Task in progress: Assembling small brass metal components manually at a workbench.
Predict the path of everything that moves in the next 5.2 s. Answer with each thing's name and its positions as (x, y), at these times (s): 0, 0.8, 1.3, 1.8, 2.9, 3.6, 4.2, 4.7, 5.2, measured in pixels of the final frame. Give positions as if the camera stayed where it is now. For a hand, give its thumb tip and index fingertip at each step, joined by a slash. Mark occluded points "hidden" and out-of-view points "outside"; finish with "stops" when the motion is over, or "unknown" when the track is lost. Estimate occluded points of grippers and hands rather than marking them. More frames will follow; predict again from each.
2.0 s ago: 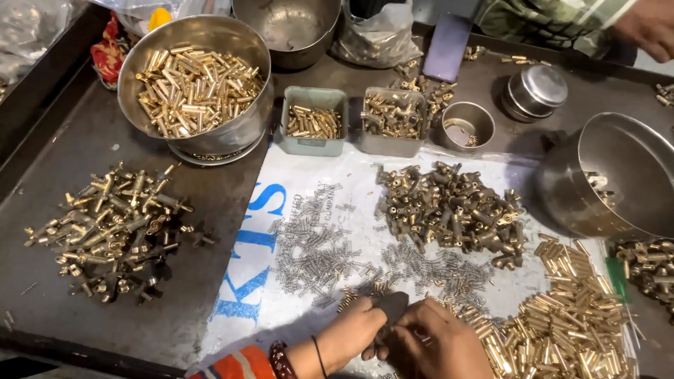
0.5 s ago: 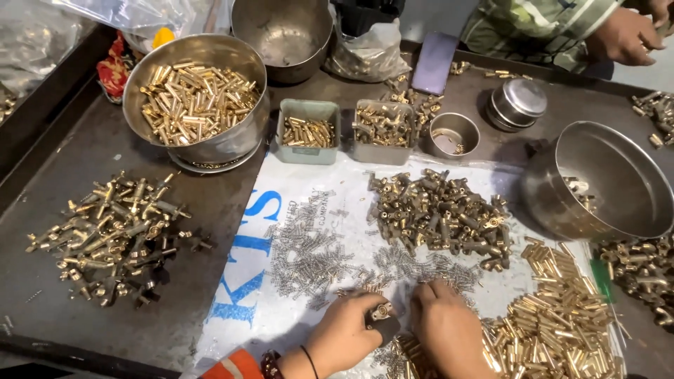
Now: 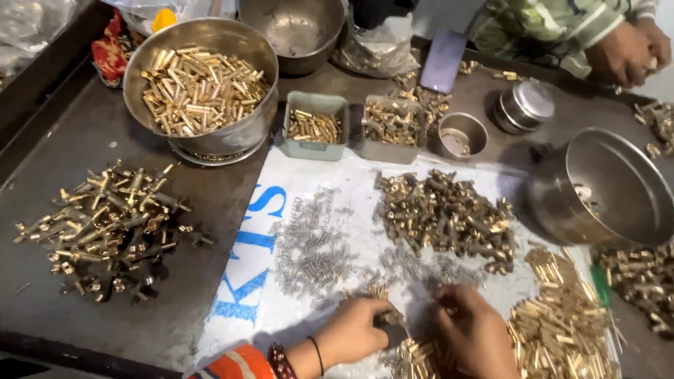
brass valve body assembly: (389, 317) (395, 323) (386, 322) (385, 312) (392, 325) (387, 326) (389, 332) (372, 322) (371, 318)
left hand: (392, 337)/(399, 326) (394, 343)/(404, 324) (389, 344)/(398, 336) (392, 331)/(405, 316) (388, 344)/(398, 336) (385, 346)/(393, 326) (397, 352)/(403, 344) (378, 296)/(382, 329) (369, 289)/(382, 323)
right hand: (440, 312)/(440, 295) (423, 330)/(417, 317) (405, 337)/(398, 325) (440, 360)/(419, 336) (417, 338)/(410, 321) (405, 342)/(399, 320) (413, 329)/(409, 317) (466, 296)/(464, 283) (423, 304)/(425, 296)

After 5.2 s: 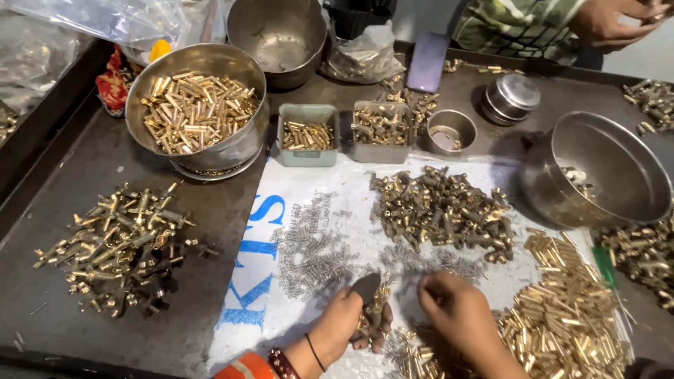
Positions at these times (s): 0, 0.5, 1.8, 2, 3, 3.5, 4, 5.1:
brass valve body assembly: (374, 313) (367, 326) (377, 301) (379, 297) (384, 325) (408, 325) (378, 302) (388, 334)
left hand: (370, 284)/(385, 316) (371, 297)/(385, 305) (389, 303)/(400, 302) (388, 307)/(392, 310) (389, 339)/(401, 329) (421, 342)/(431, 325) (385, 320)/(399, 308) (402, 356)/(406, 346)
right hand: (424, 295)/(426, 288) (389, 318)/(388, 305) (403, 320)/(404, 305) (422, 287)/(424, 275) (406, 325)/(406, 318) (452, 311)/(446, 304) (480, 309)/(484, 301) (405, 334)/(406, 326)

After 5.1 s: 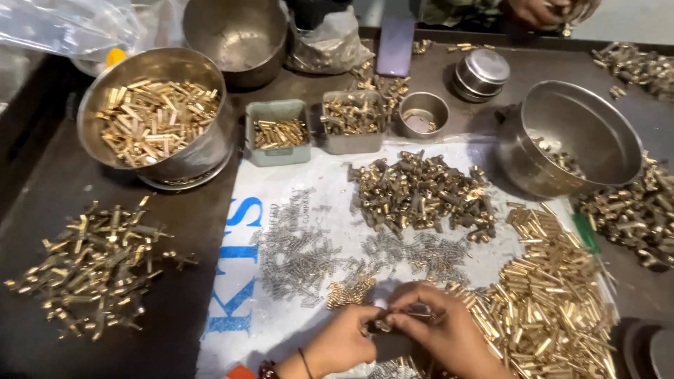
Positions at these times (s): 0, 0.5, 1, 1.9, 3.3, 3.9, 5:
brass valve body assembly: (378, 325) (355, 318) (358, 316) (371, 332) (361, 334) (378, 303) (363, 289)
left hand: (394, 345)/(397, 335) (365, 287)/(375, 303) (358, 290)/(373, 309) (376, 301)/(393, 314) (374, 306)/(387, 312) (383, 316)/(387, 295) (375, 302)/(384, 291)
right hand: (394, 323)/(395, 316) (394, 308)/(391, 299) (387, 312)/(382, 300) (395, 324)/(399, 317) (431, 280)/(427, 263) (457, 270)/(460, 260) (428, 319)/(421, 307)

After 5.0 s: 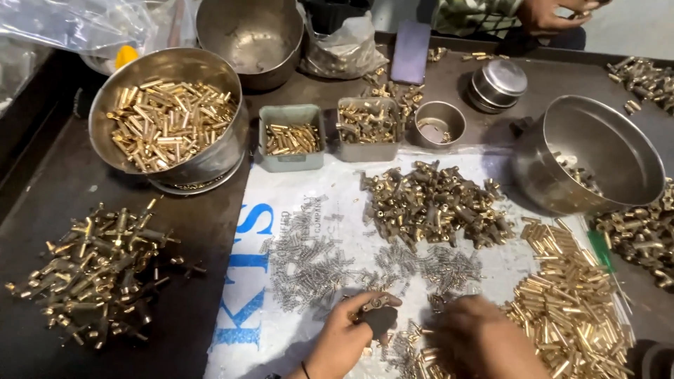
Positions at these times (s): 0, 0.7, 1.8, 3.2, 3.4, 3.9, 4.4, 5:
brass valve body assembly: (377, 303) (393, 339) (374, 346) (371, 334) (372, 333) (374, 351) hidden hidden
left hand: (389, 317)/(398, 306) (404, 359)/(416, 338) (385, 317)/(396, 334) (367, 295)/(384, 303) (371, 303)/(385, 295) (386, 314)/(395, 339) (230, 262)/(237, 235) (366, 321)/(372, 278)
right hand: (442, 336)/(434, 323) (422, 331)/(414, 324) (491, 265)/(486, 262) (401, 333)/(402, 321) (397, 328)/(399, 315) (404, 344)/(405, 334) (448, 307)/(446, 297) (464, 273)/(465, 264)

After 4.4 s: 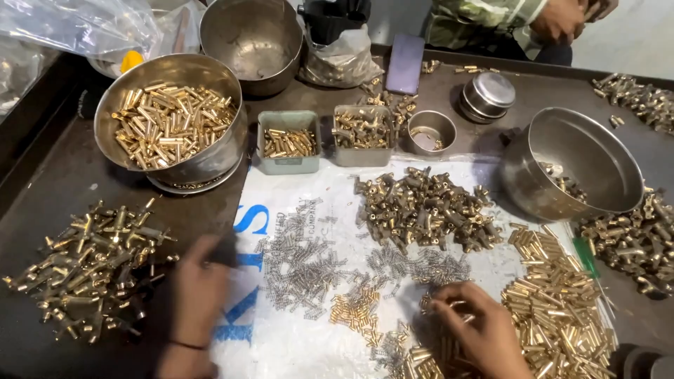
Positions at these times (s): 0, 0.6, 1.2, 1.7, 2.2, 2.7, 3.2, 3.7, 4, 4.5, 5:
brass valve body assembly: hidden (365, 300) (384, 358) (372, 334) (385, 333) (376, 323) (380, 349) (365, 330) (364, 324) (366, 333) (371, 336)
left hand: (225, 264)/(233, 238) (357, 322)/(364, 280) (391, 378)/(391, 359) (377, 356)/(384, 345) (393, 355)/(400, 341) (376, 345)/(386, 326) (387, 329)/(388, 348) (367, 306)/(378, 329) (367, 310)/(377, 326) (364, 308)/(376, 327) (374, 310)/(379, 337)
right hand: (438, 310)/(436, 300) (452, 276)/(454, 267) (395, 311)/(392, 297) (384, 338)/(386, 327) (530, 265)/(532, 252) (403, 319)/(398, 310) (392, 345)/(389, 329) (416, 340)/(411, 322) (419, 332)/(415, 318) (382, 333)/(383, 322) (388, 337)/(389, 330)

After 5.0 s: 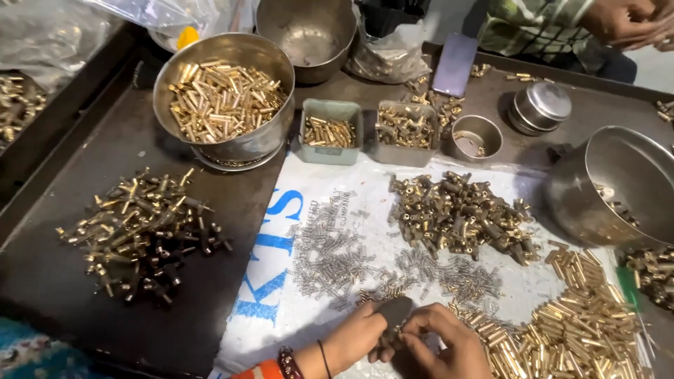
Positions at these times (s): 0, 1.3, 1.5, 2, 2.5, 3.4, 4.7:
brass valve body assembly: hidden (537, 289) (416, 303) (392, 310) (400, 316) (403, 328) (402, 323)
left hand: (399, 309)/(401, 337) (393, 331)/(416, 323) (414, 339)/(429, 315) (400, 329)/(410, 317) (389, 336)/(409, 320) (396, 344)/(404, 316) (403, 344)/(415, 322)
right hand: (409, 339)/(411, 331) (538, 300)/(540, 291) (471, 313)/(471, 294) (420, 338)/(418, 314) (436, 318)/(432, 307) (435, 326)/(437, 318) (440, 325)/(435, 317)

